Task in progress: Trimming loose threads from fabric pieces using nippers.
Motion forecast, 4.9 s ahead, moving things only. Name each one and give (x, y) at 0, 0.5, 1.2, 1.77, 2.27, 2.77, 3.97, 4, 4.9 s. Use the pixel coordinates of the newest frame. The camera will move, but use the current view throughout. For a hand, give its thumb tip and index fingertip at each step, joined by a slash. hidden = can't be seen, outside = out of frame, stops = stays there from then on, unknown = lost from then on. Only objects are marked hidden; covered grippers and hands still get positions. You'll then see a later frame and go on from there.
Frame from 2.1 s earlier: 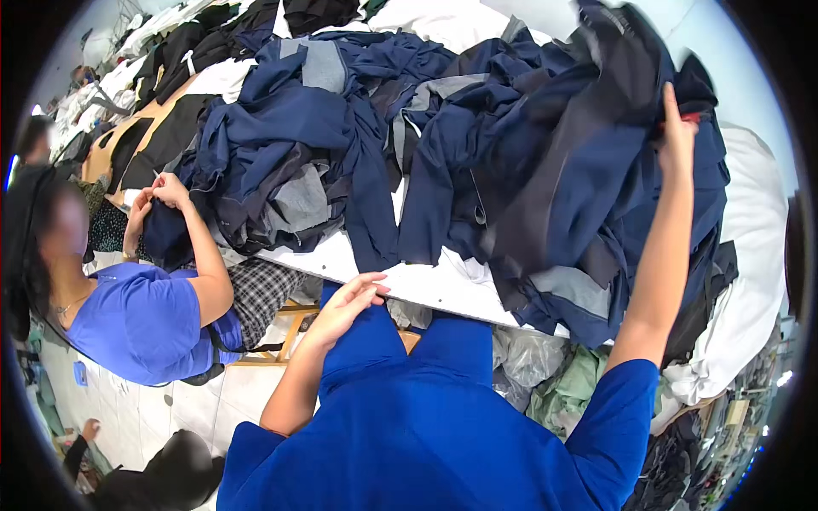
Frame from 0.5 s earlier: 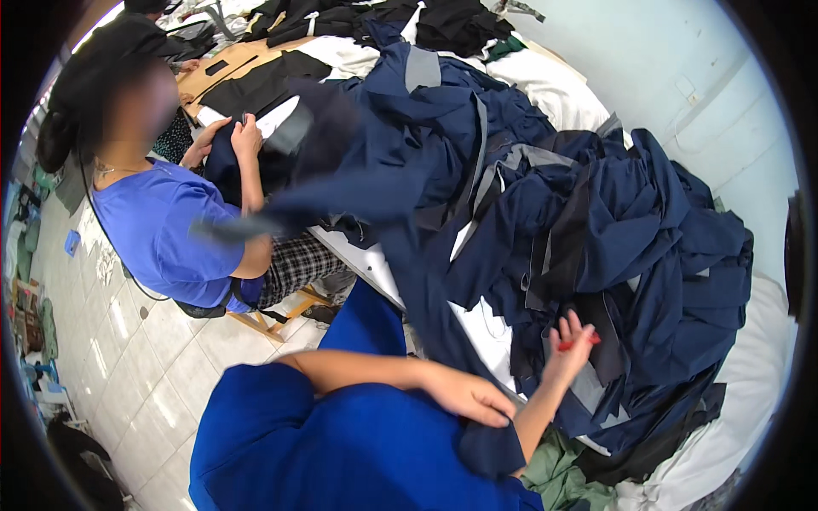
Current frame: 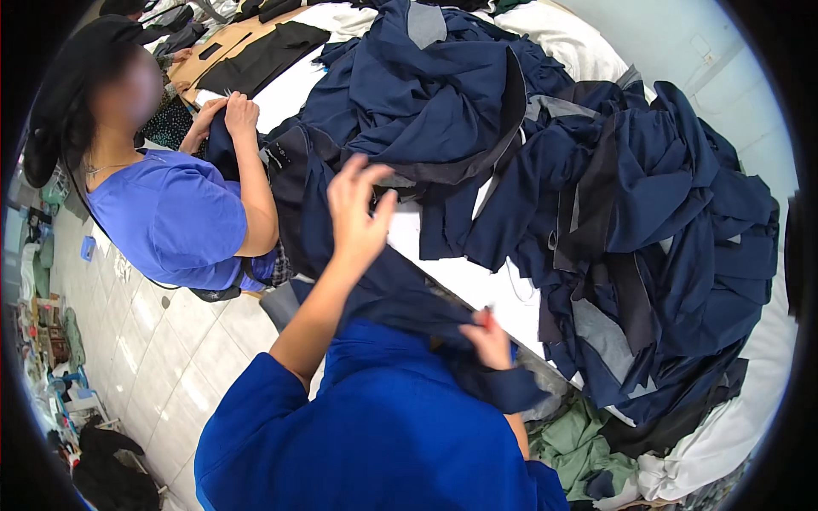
red thread nippers: (487, 317) (485, 295) (473, 219) (516, 273) (507, 274) (508, 279) hidden hidden hidden
navy trousers with gray waistband lining: (377, 281) (459, 316) (381, 238) (270, 190) (294, 118) (299, 160) stops
navy trousers with gray waistband lining: (435, 109) (435, 109) (435, 109) (435, 109) (435, 109) (442, 117) (448, 242) (447, 238) (453, 311)
left hand: (393, 196)/(385, 172) (416, 255)/(397, 206) (361, 284)/(350, 184) (221, 141)/(215, 90) (284, 24)/(247, 11) (331, 63)/(332, 56) (475, 358)/(488, 345) (478, 336)/(497, 318) (464, 346)/(470, 339)
right hand: (462, 328)/(473, 322) (659, 433)/(666, 414) (401, 249)/(440, 241) (504, 272)/(511, 270) (503, 273)/(510, 273) (503, 279)/(509, 279) (523, 313)/(527, 314) (525, 320)/(530, 320) (530, 344)/(537, 345)

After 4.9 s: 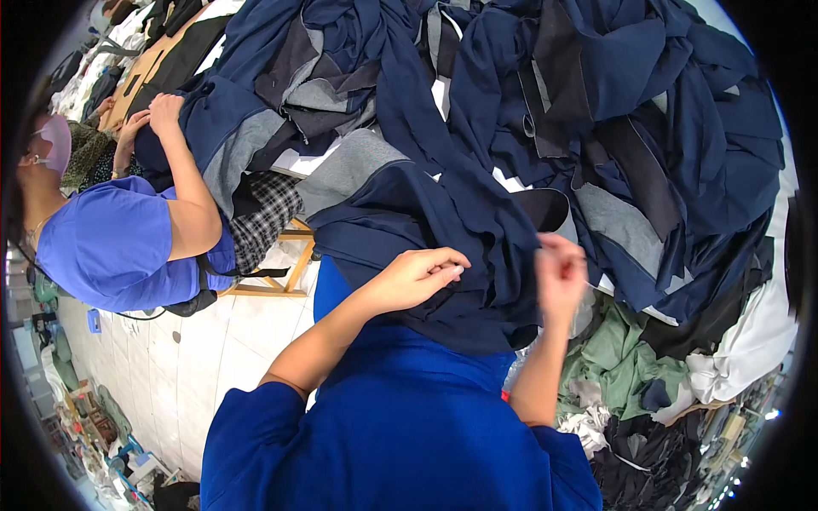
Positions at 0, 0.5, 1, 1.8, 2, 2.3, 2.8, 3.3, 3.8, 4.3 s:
red thread nippers: hidden (518, 320) (547, 312) (590, 298) (607, 284) (565, 274) (511, 264) (545, 265) (531, 275) (529, 278)
navy trousers with gray waistband lining: (435, 236) (414, 232) (418, 235) (426, 244) (435, 245) (426, 239) (424, 230) stops
left hand: (459, 274)/(465, 264) (429, 243)/(444, 232) (434, 244)/(441, 221) (497, 285)/(510, 284) (485, 275)/(489, 289) (438, 247)/(416, 250) (451, 271)/(453, 240) (478, 304)/(485, 255) (473, 278)/(481, 273) (473, 275)/(483, 265)
right hand: (539, 252)/(548, 250) (470, 321)/(477, 313) (542, 289)/(524, 298) (584, 301)/(572, 309) (604, 280)/(591, 289) (552, 255)/(549, 243) (481, 253)/(481, 248) (513, 262)/(507, 259) (492, 272)/(492, 258) (486, 279)/(486, 260)

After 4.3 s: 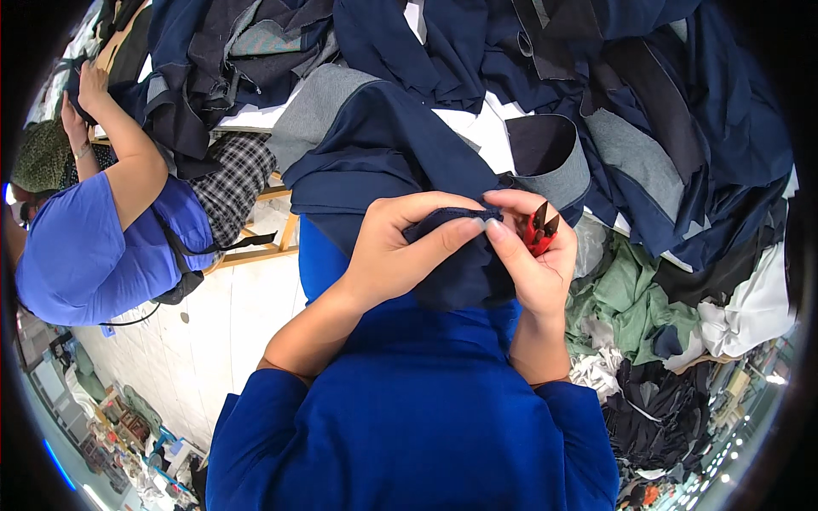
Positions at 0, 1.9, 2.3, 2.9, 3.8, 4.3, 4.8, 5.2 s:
red thread nippers: (541, 229) (516, 232) (516, 231) (515, 233) stops
navy trousers with gray waistband lining: (403, 169) (389, 170) stops
left hand: (470, 227)/(482, 213) (464, 211)/(476, 193) stops
right hand: (486, 230)/(485, 206) (491, 235)/(516, 198) (491, 230)/(516, 196) (487, 234)/(512, 199) stops

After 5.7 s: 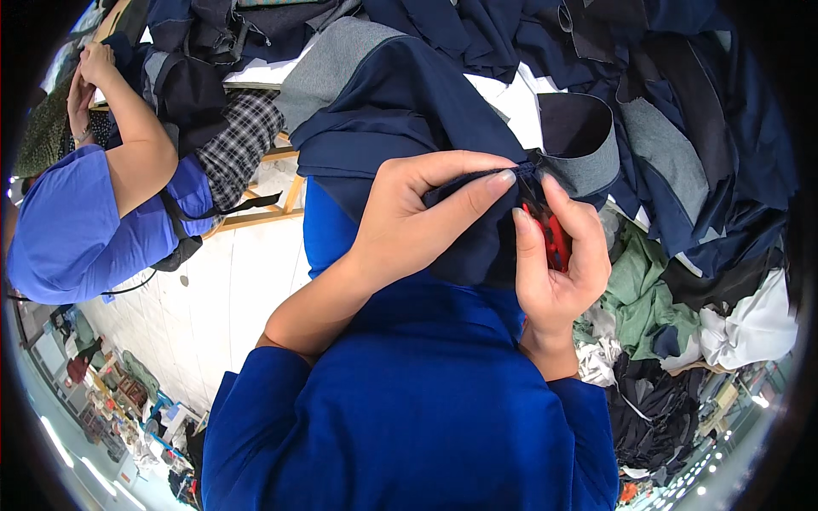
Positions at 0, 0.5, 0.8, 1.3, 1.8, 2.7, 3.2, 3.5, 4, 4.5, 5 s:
red thread nippers: (548, 226) (549, 230) (549, 233) (550, 238) (550, 236) (581, 207) (591, 203) (571, 196) (566, 257) (578, 257) (562, 229)
navy trousers with gray waistband lining: (414, 138) (414, 138) (413, 138) (412, 140) (412, 142) (415, 139) (413, 135) (410, 128) (404, 125) stops
left hand: (497, 188)/(510, 167) (498, 188)/(511, 168) (501, 189)/(513, 169) (497, 195)/(509, 176) (493, 194)/(508, 177) (490, 198)/(507, 184) (493, 215)/(506, 197) (501, 206)/(509, 194) (509, 190)/(520, 172) (508, 190)/(524, 177) (504, 188)/(519, 172)

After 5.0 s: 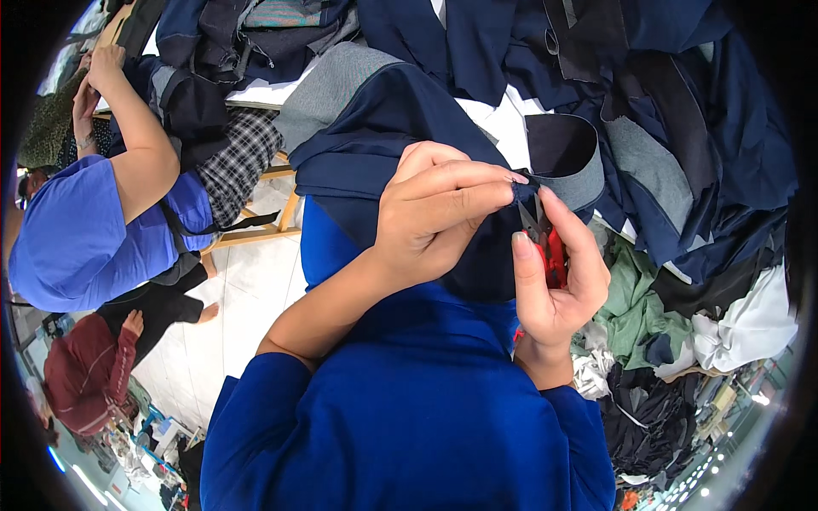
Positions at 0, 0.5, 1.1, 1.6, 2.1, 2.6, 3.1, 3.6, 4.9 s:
red thread nippers: (546, 244) (548, 246) (548, 238) (534, 242) (533, 242) (529, 239) (514, 225) (523, 229) (529, 224)
left hand: (492, 208)/(506, 193) (485, 208)/(505, 197) (478, 201)/(497, 190) (470, 197)/(498, 198) (472, 196)/(499, 197) (475, 197)/(499, 200) stops
right hand: (516, 234)/(546, 192) (517, 233)/(548, 192) (525, 230)/(549, 188) (507, 235)/(529, 192) (505, 237)/(526, 190) (502, 233)/(525, 187) (494, 222)/(512, 184) (496, 218)/(524, 180) (502, 215)/(524, 175)

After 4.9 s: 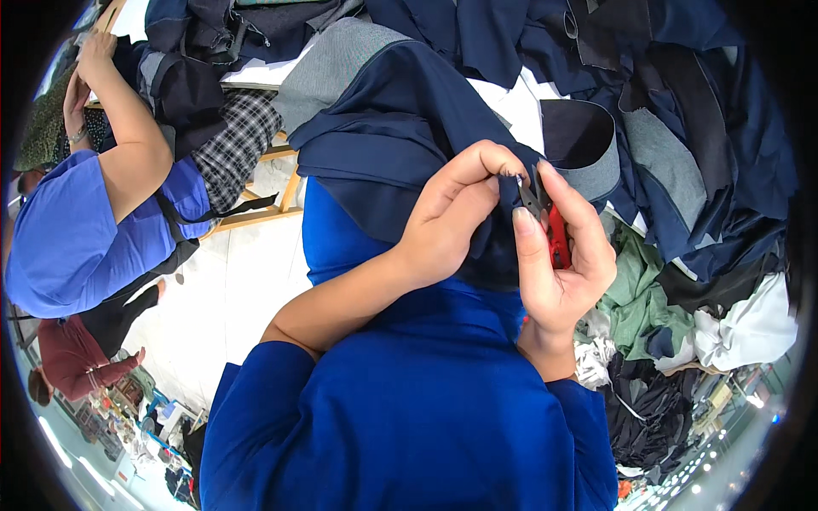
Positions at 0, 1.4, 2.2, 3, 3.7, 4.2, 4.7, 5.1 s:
red thread nippers: (548, 224) (598, 241) (580, 229) (555, 230) (560, 234) (550, 238) (541, 220) (547, 224)
left hand: (496, 186)/(517, 190) (515, 206)/(538, 216) (507, 216)/(513, 197) (498, 212)/(529, 169) (482, 206)/(486, 110) (496, 196)/(477, 90) (498, 197)/(486, 98) (503, 201)/(502, 105)
right hand: (520, 212)/(546, 170) (553, 217)/(563, 178) (533, 209)/(541, 205) (516, 218)/(540, 181) (524, 210)/(527, 192) (529, 240)/(551, 210) (517, 219)/(534, 200) (520, 213)/(539, 200)

